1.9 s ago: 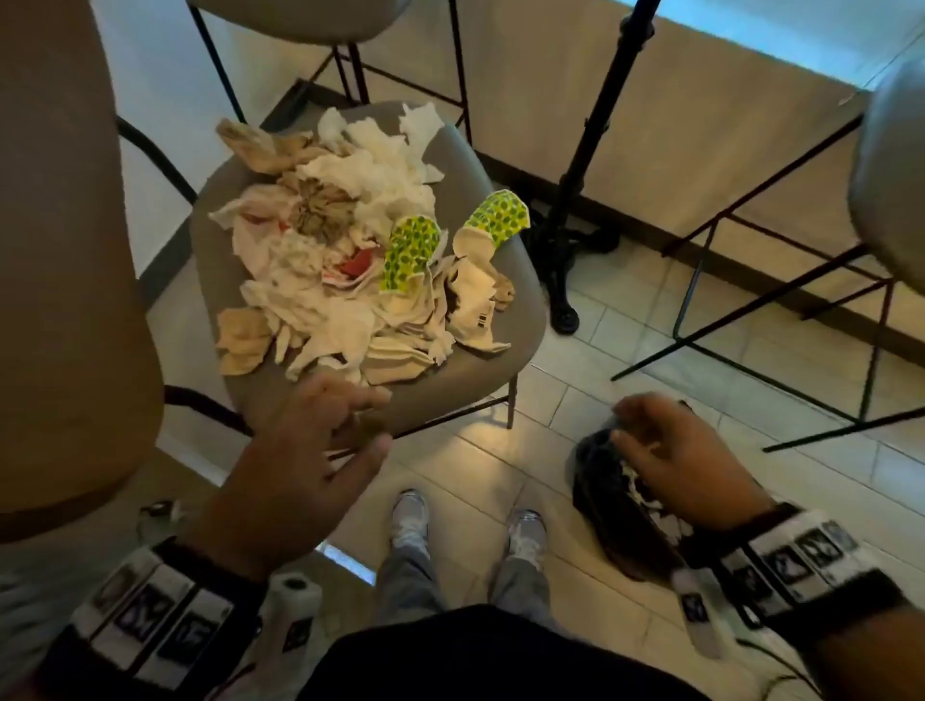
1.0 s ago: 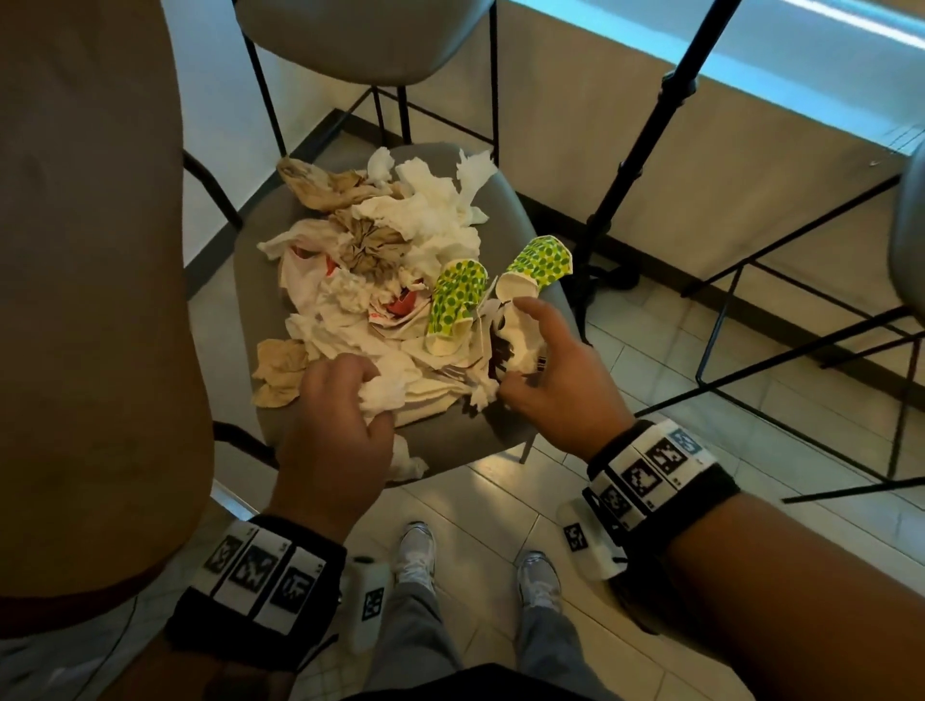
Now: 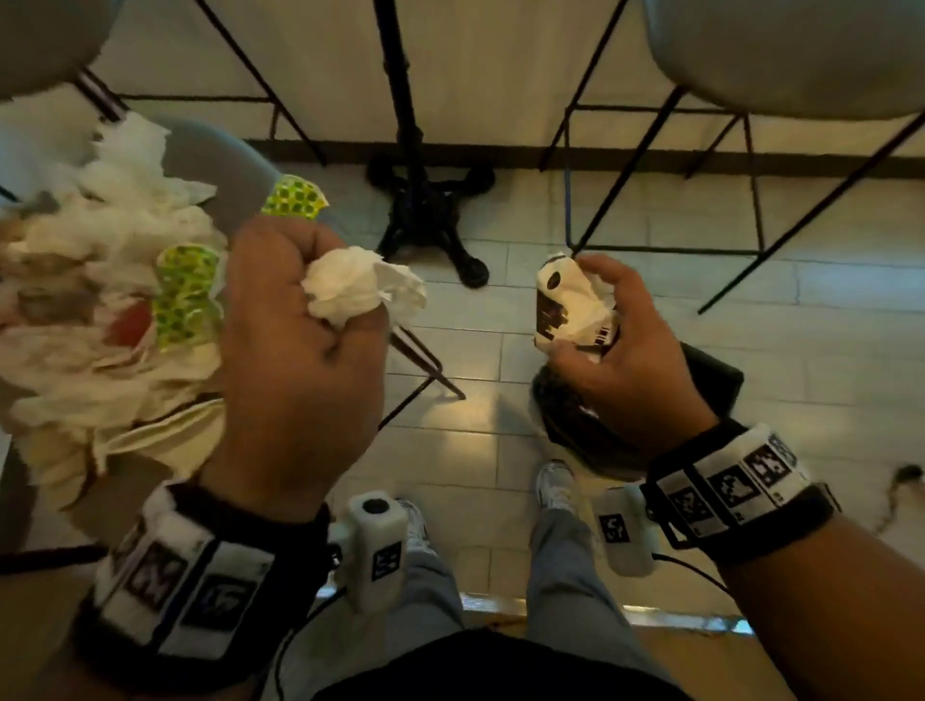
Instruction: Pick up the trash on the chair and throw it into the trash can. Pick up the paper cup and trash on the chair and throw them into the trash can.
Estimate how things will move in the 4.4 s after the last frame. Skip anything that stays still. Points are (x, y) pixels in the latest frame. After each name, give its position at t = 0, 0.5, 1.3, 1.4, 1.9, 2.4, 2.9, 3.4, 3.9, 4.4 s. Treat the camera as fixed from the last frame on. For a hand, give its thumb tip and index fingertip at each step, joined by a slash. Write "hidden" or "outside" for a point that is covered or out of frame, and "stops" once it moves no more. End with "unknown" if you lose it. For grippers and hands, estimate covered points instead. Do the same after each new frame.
crumpled white tissue wad: (354, 285) (629, 350) hidden hidden hidden hidden hidden hidden hidden hidden
crushed white printed paper cup: (574, 306) (712, 394) hidden hidden hidden hidden hidden hidden hidden hidden
flattened white paper cup: (162, 434) (162, 434) (162, 434) (162, 434) (162, 434) (162, 434) (129, 449) (121, 453) (307, 387) (603, 373)
green patterned paper cup: (293, 199) (293, 199) (293, 199) (293, 199) (293, 199) (293, 199) (304, 256) (332, 238) (536, 298) (683, 403)
left hand: (362, 273)/(346, 268) (623, 352)/(628, 344) (623, 382)/(604, 364) (603, 381)/(593, 373) (427, 399)/(429, 373) (266, 493)/(124, 411) (233, 469)/(158, 422) (200, 464)/(141, 428) (362, 421)/(327, 377) (601, 390)/(603, 362)
right hand: (549, 347)/(577, 261) (688, 410)/(713, 378) (661, 428)/(660, 423) (651, 430)/(651, 431) (488, 345)/(482, 342) (283, 307)/(216, 172) (295, 282)/(273, 225) (319, 271)/(314, 213) (514, 323)/(529, 281) (674, 411)/(682, 407)

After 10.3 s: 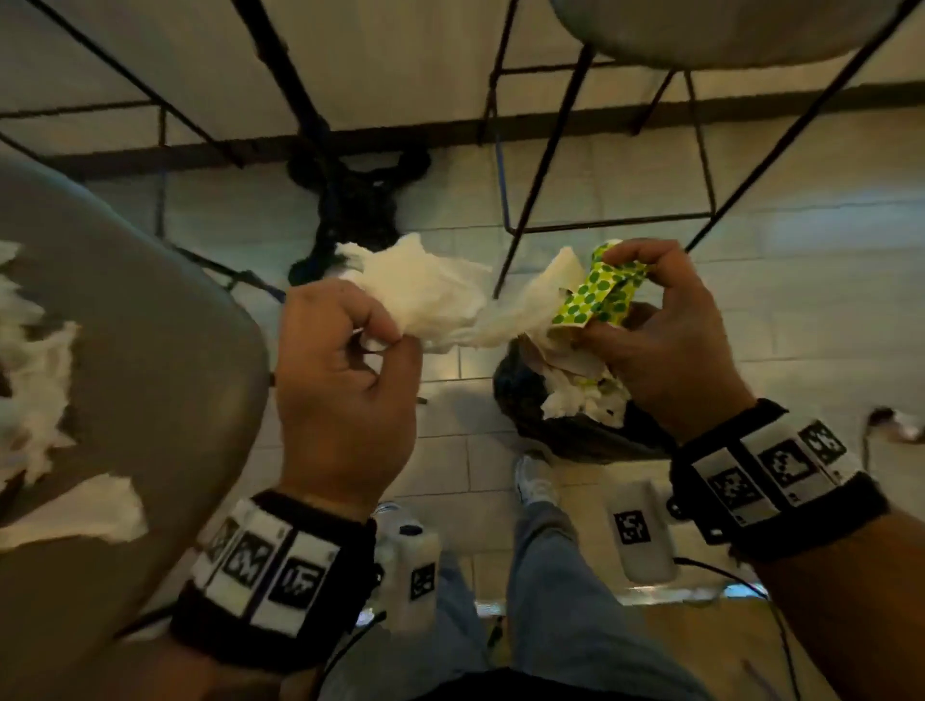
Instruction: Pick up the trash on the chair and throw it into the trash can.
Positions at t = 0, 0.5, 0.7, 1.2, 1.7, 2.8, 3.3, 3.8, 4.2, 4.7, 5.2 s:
white paper napkin: (412, 289) (631, 361) (627, 347) hidden hidden hidden hidden hidden hidden hidden hidden
crushed green patterned paper cup: (600, 292) (686, 393) (658, 377) hidden hidden hidden hidden hidden hidden hidden hidden
brown napkin with white scrap: outside outside outside outside outside (30, 538) outside (298, 370) (555, 351) hidden hidden
white tissue strip: hidden hidden hidden hidden outside outside outside (421, 274) (652, 376) (659, 376) hidden
left hand: (398, 331)/(384, 328) (598, 372)/(606, 362) (603, 402)/(611, 364) (510, 395)/(518, 371) (42, 545)/(22, 503) outside outside (315, 366)/(301, 353) (570, 356)/(566, 350) (615, 397)/(598, 346) (544, 387)/(536, 362)
right hand: (561, 327)/(603, 261) (663, 386)/(686, 382) (651, 388)/(676, 377) (581, 381)/(580, 376) (126, 302)/(124, 272) (34, 440)/outside (60, 365)/(61, 355) (454, 309)/(462, 331) (642, 401)/(643, 412) (661, 379)/(648, 387) (586, 410)/(588, 418)

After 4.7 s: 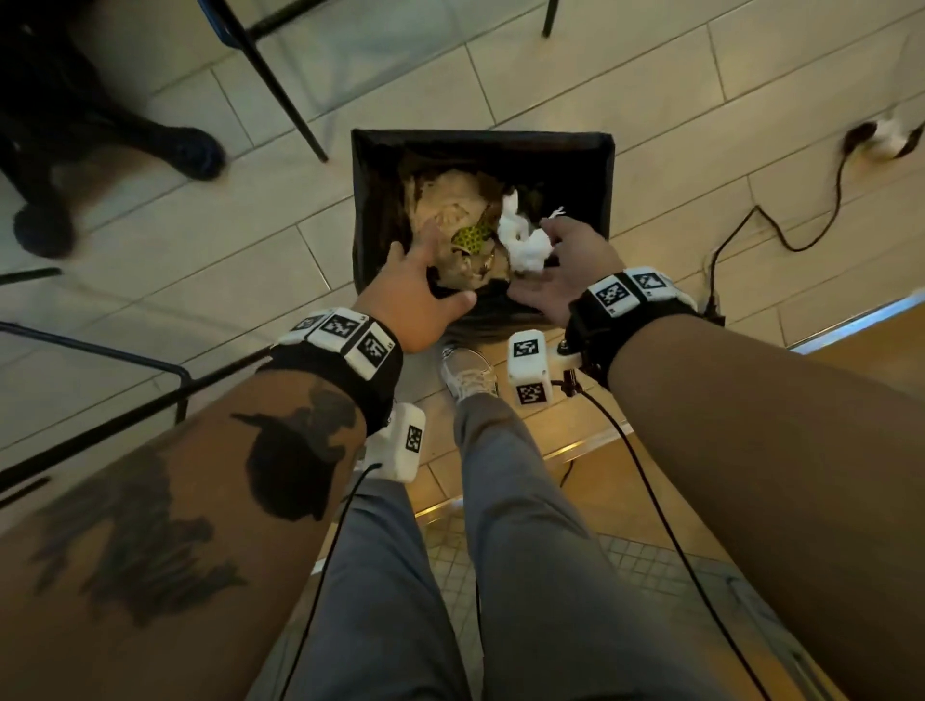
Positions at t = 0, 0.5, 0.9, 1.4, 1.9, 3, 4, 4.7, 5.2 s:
large crumpled white tissue: outside outside outside outside outside outside hidden (508, 259) (494, 250)
torn white tissue: outside outside outside outside outside hidden hidden (411, 245) (433, 239)
left hand: (471, 291)/(428, 214) (285, 381)/(273, 328) unknown
right hand: (534, 231)/(526, 244) (416, 346)/(423, 358) outside unknown

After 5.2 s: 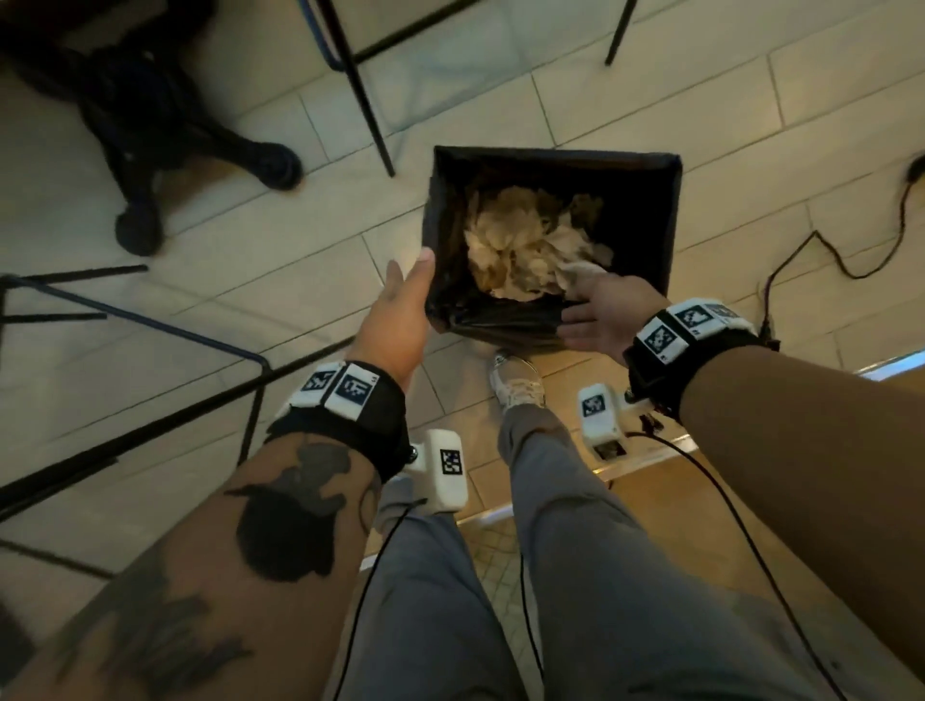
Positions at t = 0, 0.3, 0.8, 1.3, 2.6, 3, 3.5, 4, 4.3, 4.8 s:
crumpled red and white wrapper: outside outside outside outside outside outside (269, 158) (497, 237) stops
crushed cream cup with tissue: outside outside outside outside outside outside (660, 135) (579, 222) (553, 205) (553, 205)
left hand: (429, 240)/(394, 254) (241, 465)/(242, 441) outside outside unknown
right hand: (571, 294)/(570, 298) (445, 367)/(450, 372) outside outside unknown

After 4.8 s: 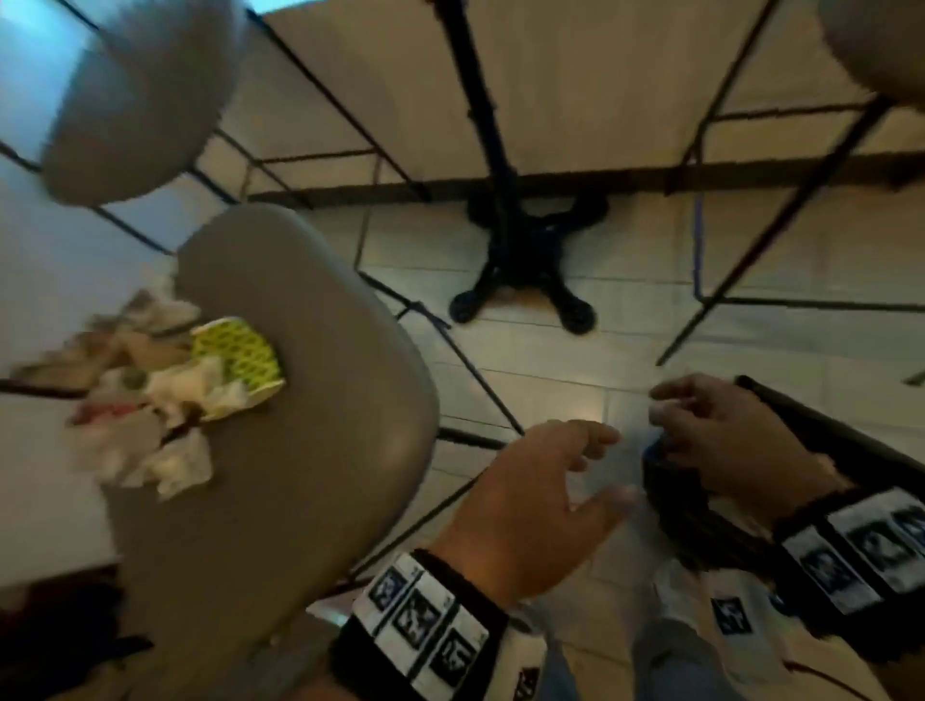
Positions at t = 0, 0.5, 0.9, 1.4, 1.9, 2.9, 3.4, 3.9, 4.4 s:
crumpled red and white wrapper: (116, 431) (116, 431) (126, 420) (151, 430) (170, 444) (774, 399) (731, 481) (739, 467) (739, 467)
flattened green cup with tissue: (234, 361) (234, 361) (212, 397) (210, 414) (235, 387) outside (866, 539) (821, 522) hidden
left hand: (635, 486)/(620, 428) (152, 455)/(60, 416) (192, 453)/(117, 409) (131, 456)/(102, 441) (123, 488)/(78, 478) (868, 464)/(897, 429) (833, 508)/(799, 455) (808, 482)/(799, 421) (306, 348)/(278, 305)
right hand: (650, 408)/(646, 406) (157, 388)/(136, 291) (193, 443)/(149, 401) (178, 442)/(155, 404) (200, 418)/(179, 377) outside (899, 511)/(876, 531) (843, 555)/(832, 559) (440, 301)/(445, 279)

